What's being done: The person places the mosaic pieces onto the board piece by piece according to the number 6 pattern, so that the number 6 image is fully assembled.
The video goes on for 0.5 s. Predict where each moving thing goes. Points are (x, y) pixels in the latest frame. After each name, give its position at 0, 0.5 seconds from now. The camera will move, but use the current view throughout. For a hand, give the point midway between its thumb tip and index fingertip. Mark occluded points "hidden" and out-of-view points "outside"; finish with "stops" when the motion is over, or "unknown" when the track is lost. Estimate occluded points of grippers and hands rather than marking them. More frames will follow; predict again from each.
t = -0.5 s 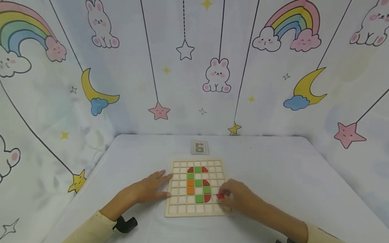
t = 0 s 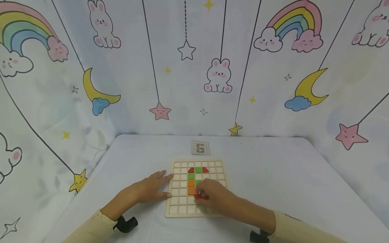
red quarter-circle mosaic piece: (198, 196) (191, 199)

